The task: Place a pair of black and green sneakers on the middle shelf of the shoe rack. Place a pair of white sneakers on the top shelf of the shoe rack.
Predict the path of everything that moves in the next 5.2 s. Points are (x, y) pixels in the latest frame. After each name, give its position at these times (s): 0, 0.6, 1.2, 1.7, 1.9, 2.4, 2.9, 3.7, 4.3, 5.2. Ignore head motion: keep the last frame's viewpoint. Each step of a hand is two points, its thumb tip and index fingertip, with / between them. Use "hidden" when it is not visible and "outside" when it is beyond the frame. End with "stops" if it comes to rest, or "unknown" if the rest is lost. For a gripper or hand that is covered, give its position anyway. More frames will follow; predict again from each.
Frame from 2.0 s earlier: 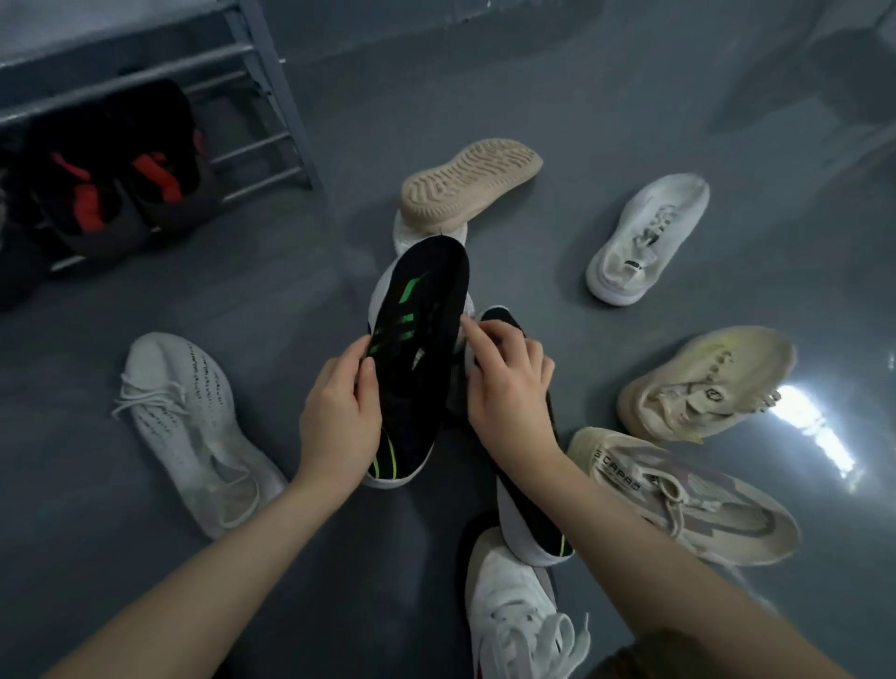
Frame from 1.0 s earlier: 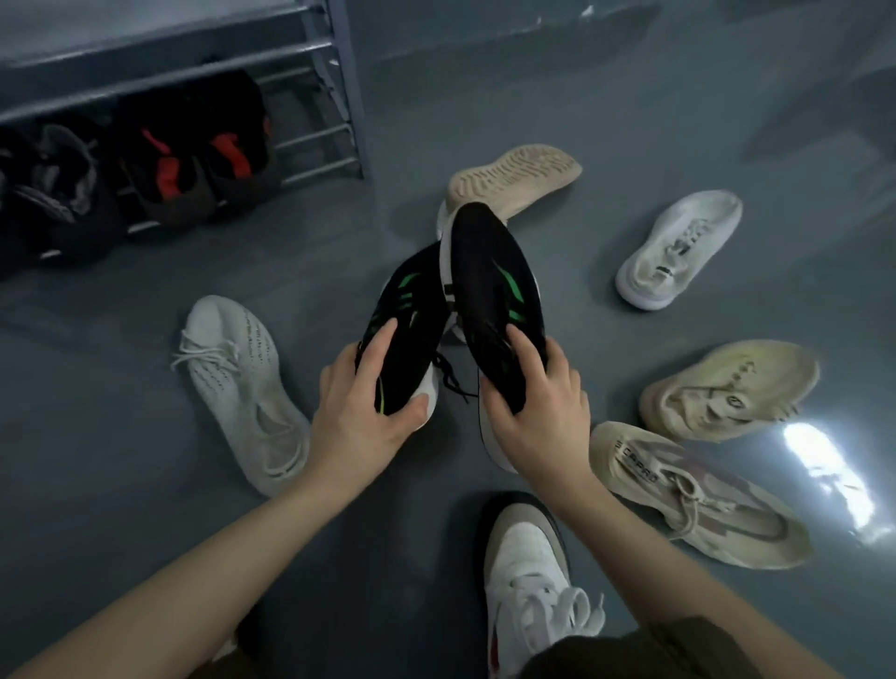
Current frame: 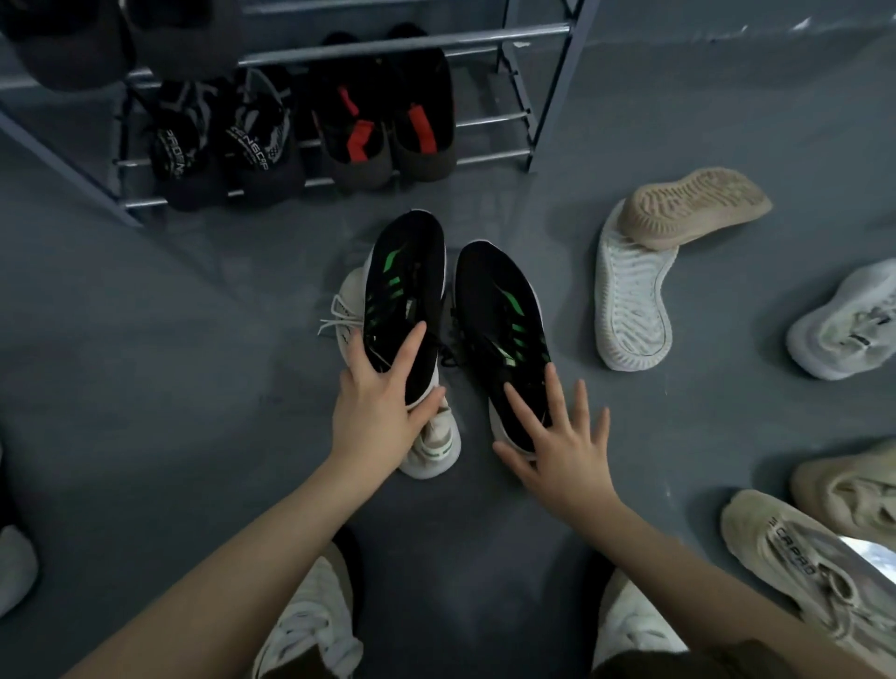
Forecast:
black and green sneaker: (406, 305) (410, 281) (353, 65) outside outside outside outside outside stops
black and green sneaker: (501, 336) (522, 326) (571, 89) outside outside outside outside outside stops
white sneaker with black print: (633, 294) (633, 294) (633, 294) (633, 294) (633, 294) (633, 294) (633, 294) (633, 294) (642, 276) (537, 315)
left hand: (445, 388)/(420, 320) (438, 366)/(418, 305) (437, 207)/(378, 89) (374, 38)/outside (354, 7)/outside (353, 57)/outside (341, 47)/outside (433, 164)/(417, 113) (608, 330)/(607, 297) (544, 342)/(560, 298)
right hand: (496, 443)/(509, 384) (513, 413)/(522, 362) (559, 228)/(584, 124) (434, 57)/outside (396, 19)/outside (381, 37)/outside (375, 19)/outside (498, 160)/(497, 121) (596, 347)/(638, 303) (567, 353)/(561, 322)

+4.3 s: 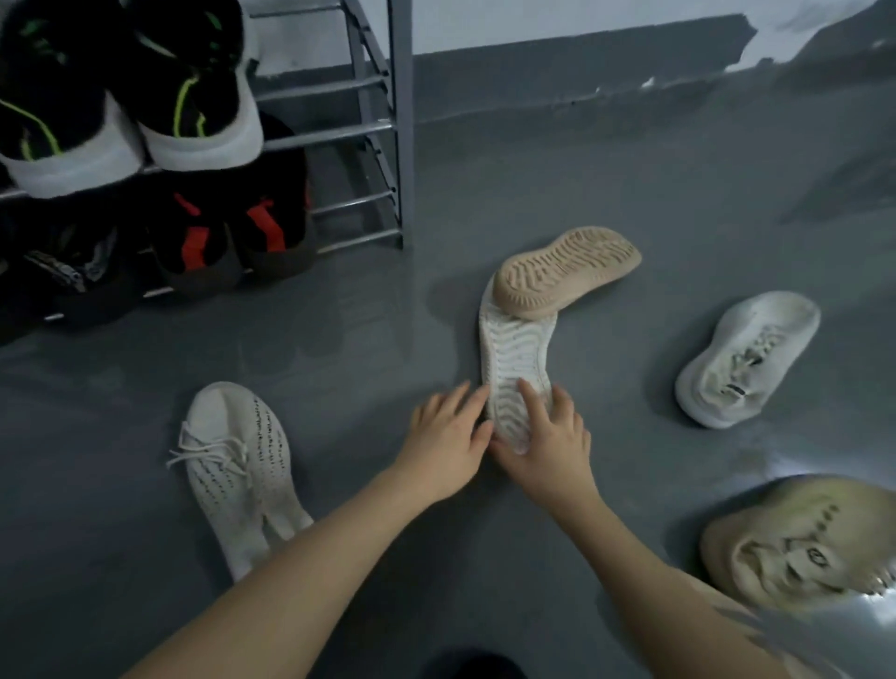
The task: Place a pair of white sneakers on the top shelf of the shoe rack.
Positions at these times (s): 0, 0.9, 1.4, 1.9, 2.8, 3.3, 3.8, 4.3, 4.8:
white sneaker with black print: (515, 357) (406, 420) (413, 416) (458, 405) (395, 418) (445, 368) (670, 366) (775, 400) (740, 387)
white sneaker with black print: (746, 358) (746, 358) (746, 358) (746, 358) (746, 358) (746, 358) (746, 358) (752, 356) (716, 368)
white knit sneaker with loose laces: (242, 479) (242, 479) (242, 479) (242, 479) (244, 507) (241, 488) stops
left hand: (489, 419)/(488, 379) (405, 460)/(420, 405) (401, 468)/(394, 398) (378, 515)/(337, 444) (291, 633)/(225, 526) (366, 519)/(345, 448) (628, 427)/(622, 378) (736, 422)/(748, 361) (710, 407)/(728, 351)
right hand: (483, 436)/(521, 380) (436, 464)/(428, 428) (410, 541)/(418, 474) (406, 530)/(462, 436) (348, 579)/(377, 473) (409, 542)/(425, 459) (666, 471)/(719, 419) (789, 444)/(847, 419) (757, 438)/(810, 408)

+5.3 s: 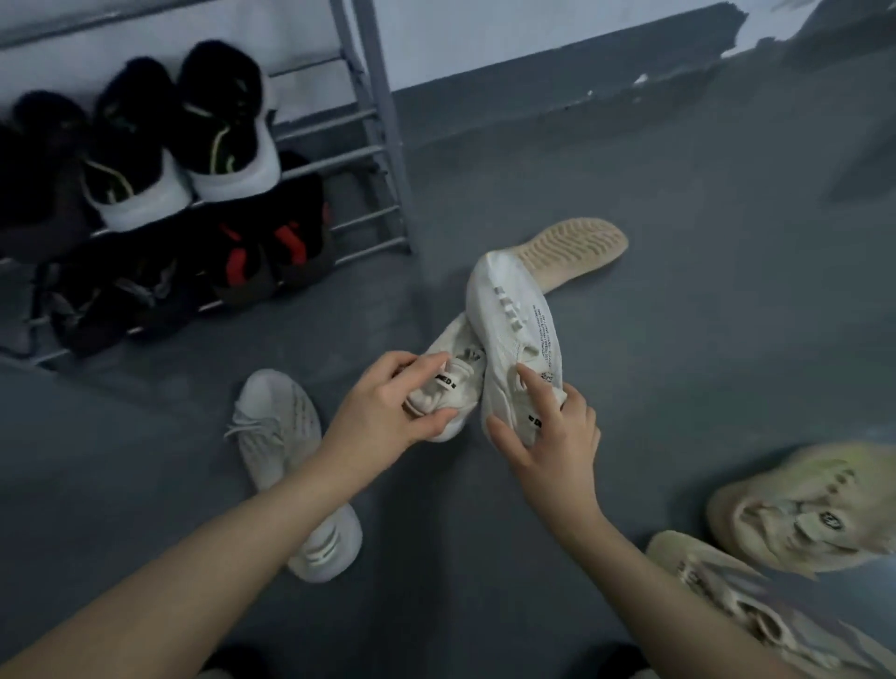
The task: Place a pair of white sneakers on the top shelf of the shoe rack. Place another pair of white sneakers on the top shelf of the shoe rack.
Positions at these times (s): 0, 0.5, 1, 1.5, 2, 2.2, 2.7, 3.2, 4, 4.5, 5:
white sneaker with black print: (518, 343) (440, 404) (468, 411) (479, 417) (362, 370) (186, 321) hidden outside outside outside outside
white sneaker with black print: (454, 375) (412, 422) (413, 416) (408, 409) (307, 358) (162, 313) hidden outside outside outside outside
left hand: (452, 415)/(446, 357) (425, 516)/(405, 441) (437, 505)/(409, 424) (430, 501)/(415, 435) (355, 461)/(312, 382) (218, 451)/(153, 335) unknown
right hand: (488, 417)/(515, 366) (439, 483)/(459, 431) (464, 493)/(484, 442) (471, 521)/(484, 447) (398, 475)/(403, 376) (314, 449)/(311, 314) unknown

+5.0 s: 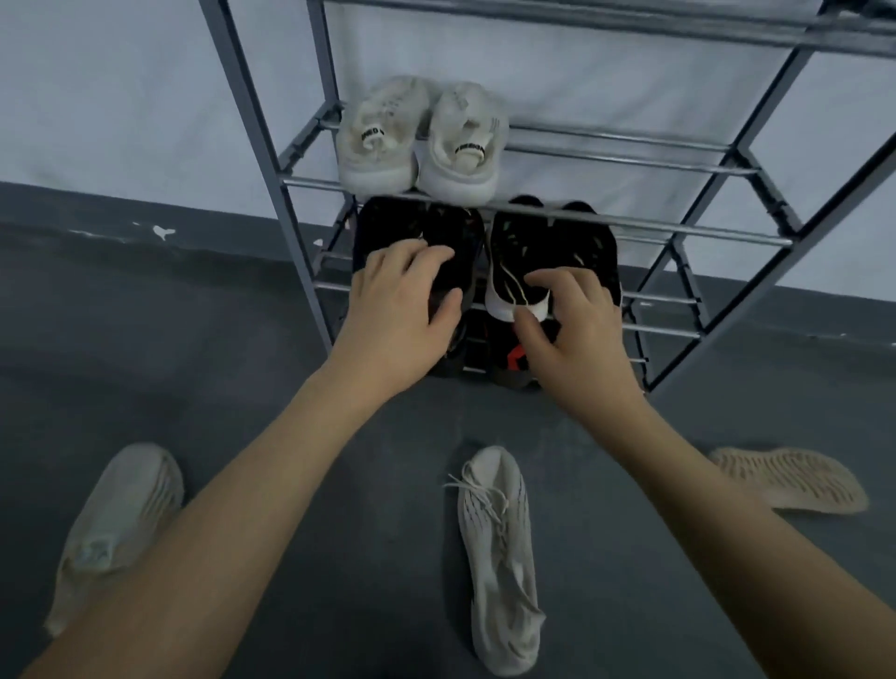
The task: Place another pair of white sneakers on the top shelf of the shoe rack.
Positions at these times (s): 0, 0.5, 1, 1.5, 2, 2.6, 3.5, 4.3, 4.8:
white knit sneaker with loose laces: (498, 557) (505, 555) (492, 522) (319, 499) (197, 562) (245, 563) (341, 530) (352, 521) (351, 518)
white knit sneaker: (115, 532) (115, 532) (115, 532) (115, 532) (115, 532) (163, 509) (441, 471) (457, 492) (458, 491)
left hand: (453, 288)/(448, 244) (481, 530)/(466, 488) (475, 534)/(459, 482) (314, 501)/(291, 460) (165, 582)/(93, 551) (165, 573)/(102, 540) (448, 567)/(408, 489) (415, 606)/(369, 526) (401, 585)/(382, 527)
right hand: (519, 309)/(528, 277) (518, 531)/(522, 495) (517, 516)/(511, 477) (374, 472)/(365, 431) (273, 512)/(253, 486) (312, 518)/(294, 492) (449, 523)/(459, 482) (439, 586)/(444, 521) (436, 598)/(441, 539)

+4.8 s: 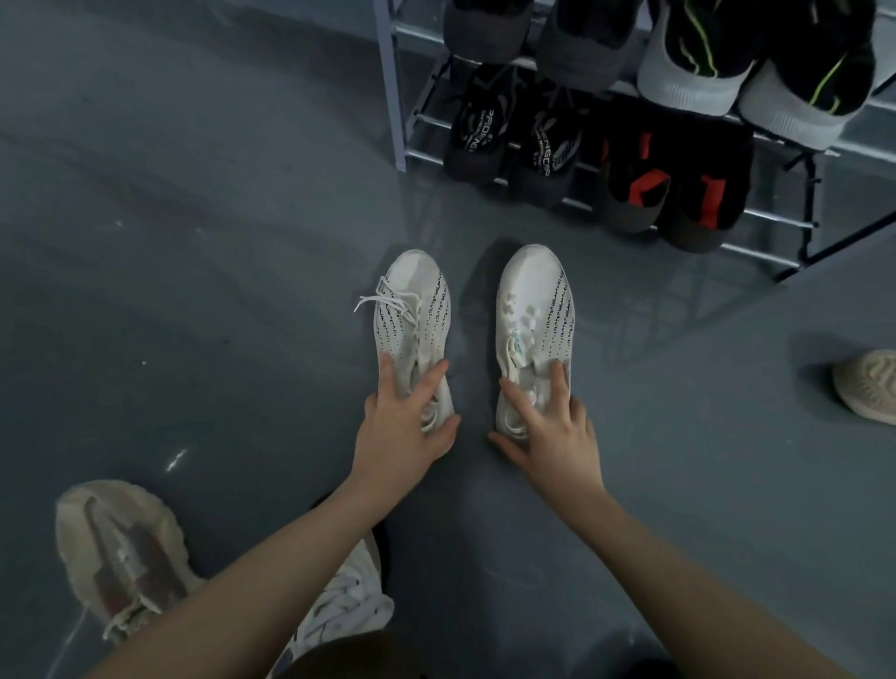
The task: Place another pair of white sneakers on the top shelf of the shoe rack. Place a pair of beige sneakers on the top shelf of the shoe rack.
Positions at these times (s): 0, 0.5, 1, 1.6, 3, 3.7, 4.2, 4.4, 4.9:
white knit sneaker with loose laces: (413, 340) (440, 273) outside outside outside outside outside hidden hidden
white knit sneaker: (533, 339) (576, 295) outside outside outside outside outside outside hidden
left hand: (459, 418)/(446, 357) (467, 376)/(464, 316) (679, 201)/(702, 29) outside outside outside outside outside (862, 403)/outside
right hand: (492, 439)/(507, 384) (533, 398)/(556, 340) (796, 260)/outside outside outside outside outside outside (879, 424)/outside

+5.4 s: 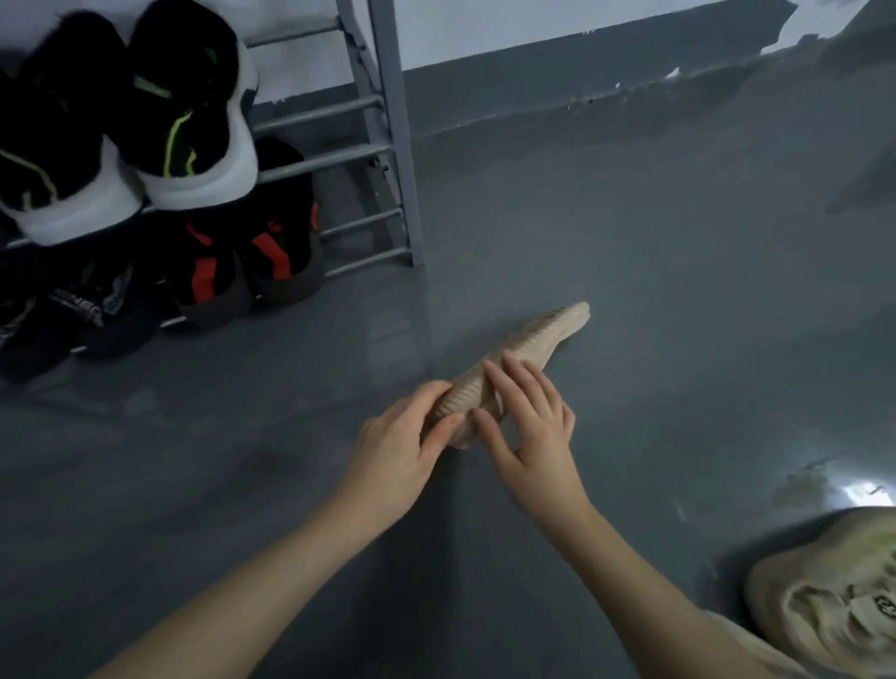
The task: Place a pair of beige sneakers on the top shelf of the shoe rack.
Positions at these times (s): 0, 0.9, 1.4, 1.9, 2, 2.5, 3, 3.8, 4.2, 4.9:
beige sneaker: (507, 367) (404, 409) (569, 527) (703, 524) (701, 514) (571, 462) (263, 508) (558, 443) (573, 446) (442, 460)
beige sneaker with round logo: (829, 595) (829, 595) (829, 595) (890, 586) (888, 584) (722, 488) (463, 454) (463, 445) (468, 447) (349, 464)
left hand: (458, 417)/(453, 385) (421, 496)/(383, 415) (547, 599)/(519, 493) (650, 584)/(642, 496) (642, 574)/(637, 490) (528, 533)/(521, 457) (311, 564)/(285, 497) (549, 572)/(508, 449) (491, 557)/(457, 452) (377, 582)/(344, 493)
right hand: (473, 410)/(483, 363) (423, 459)/(415, 419) (572, 568)/(577, 496) (742, 585)/(799, 552) (751, 576)/(789, 541) (637, 528)/(643, 479) (415, 546)/(395, 493) (588, 481)/(581, 437) (514, 516)/(567, 446) (431, 546)/(435, 485)

